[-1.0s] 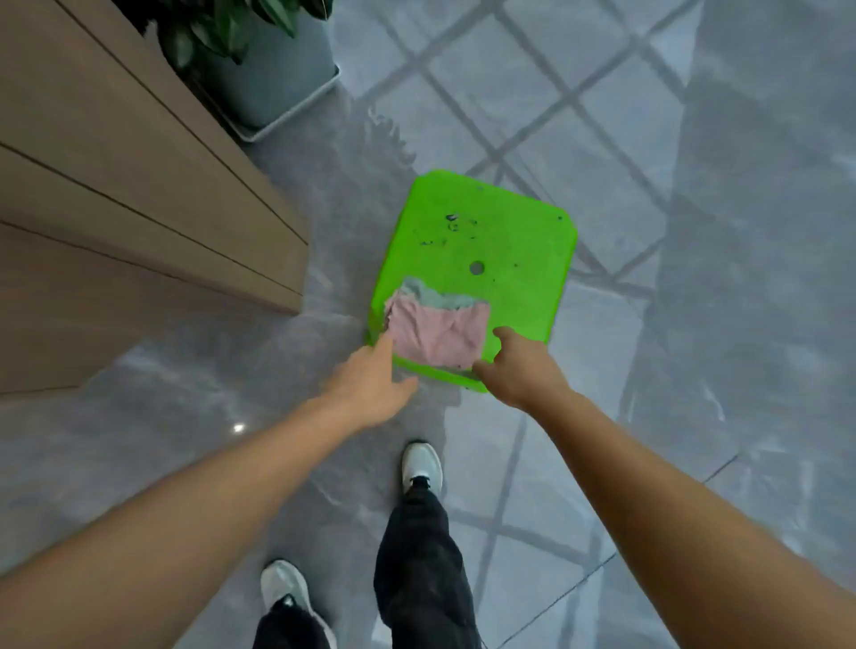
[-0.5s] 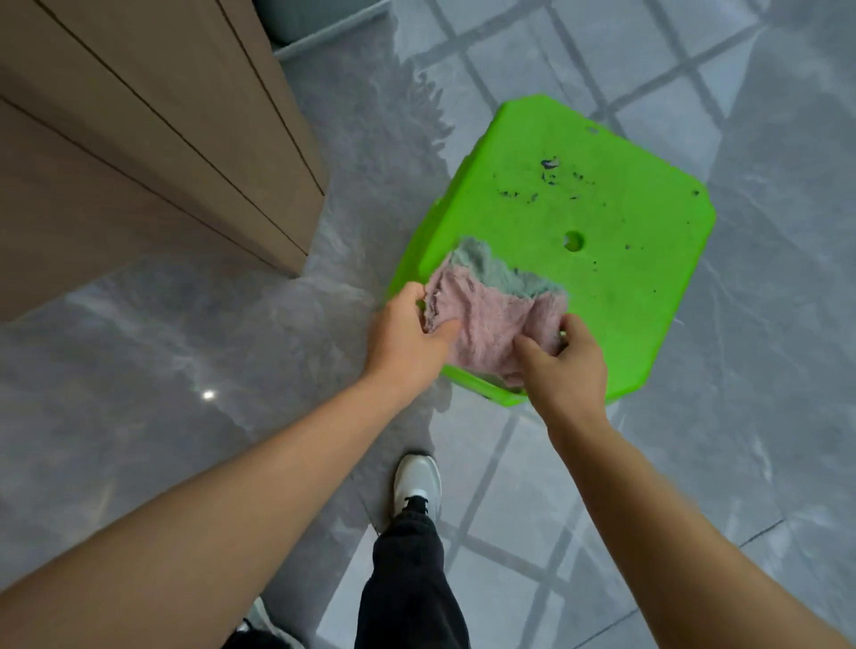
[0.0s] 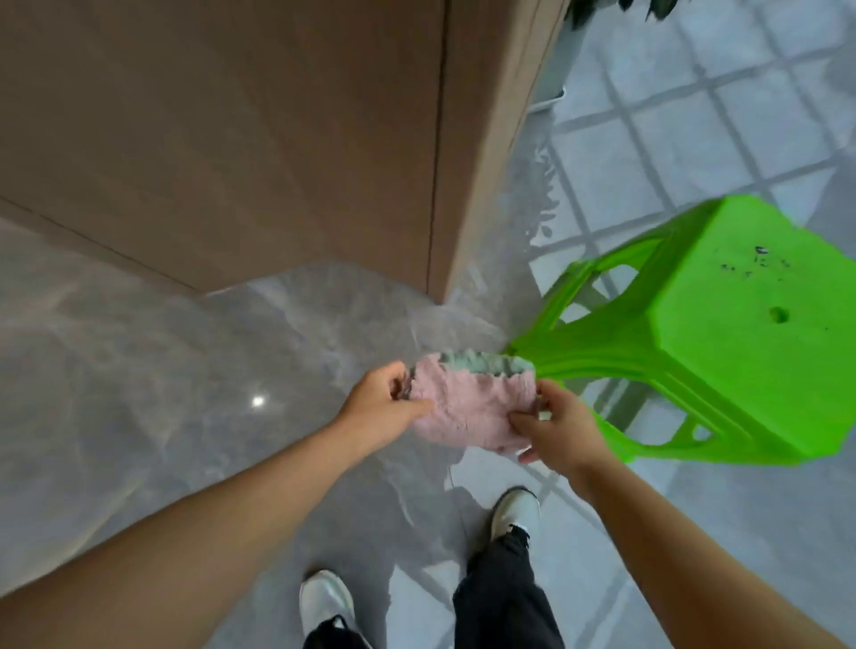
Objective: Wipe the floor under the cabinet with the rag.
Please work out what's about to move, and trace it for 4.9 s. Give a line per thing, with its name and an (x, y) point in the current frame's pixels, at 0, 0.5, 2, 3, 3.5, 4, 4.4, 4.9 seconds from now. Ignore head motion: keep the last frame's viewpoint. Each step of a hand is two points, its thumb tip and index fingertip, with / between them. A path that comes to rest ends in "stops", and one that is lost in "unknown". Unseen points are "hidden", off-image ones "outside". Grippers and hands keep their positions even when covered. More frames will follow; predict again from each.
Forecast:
pink and green rag: (472, 399) (405, 341) (326, 279) (326, 278) (225, 310) (246, 303) (309, 284) (222, 317)
left hand: (433, 406)/(412, 398) (373, 345)/(378, 322) (326, 337)/(302, 325) (325, 334)/(302, 325) unknown
right hand: (517, 419)/(512, 402) (436, 349)/(434, 342) (306, 310)/(312, 277) (283, 294)/(313, 267) (197, 351)/(208, 315) (255, 322)/(239, 315) (304, 303)/(295, 290) (236, 327)/(210, 322)

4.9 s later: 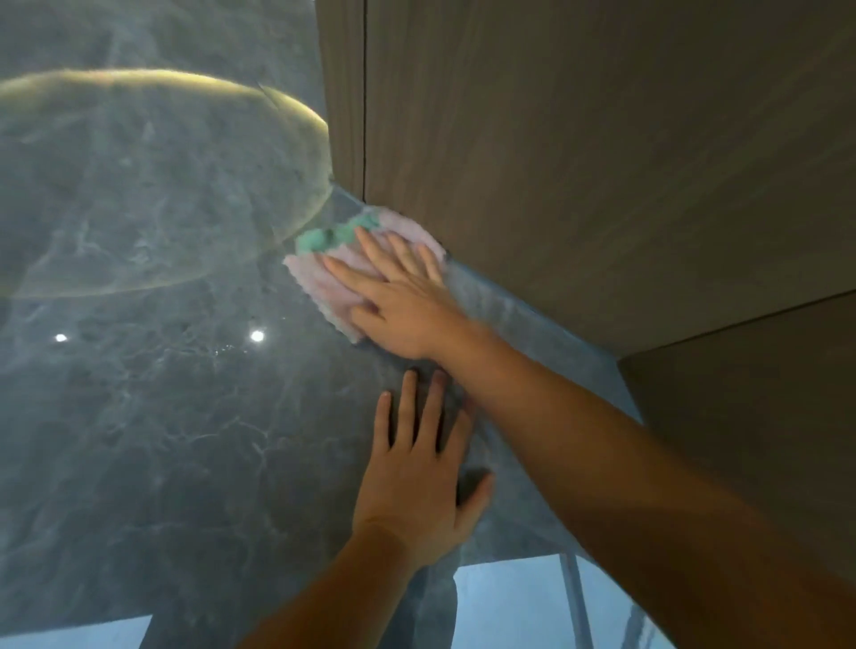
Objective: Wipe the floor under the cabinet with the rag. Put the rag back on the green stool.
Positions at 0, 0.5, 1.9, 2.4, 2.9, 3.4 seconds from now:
pink and green rag: (358, 265) (491, 332) outside outside hidden hidden
left hand: (487, 471)/(459, 407) (490, 475)/(462, 404) (479, 476)/(459, 399) outside/(615, 619) unknown
right hand: (359, 302)/(330, 253) (466, 358)/(460, 308) outside/(661, 599) outside unknown

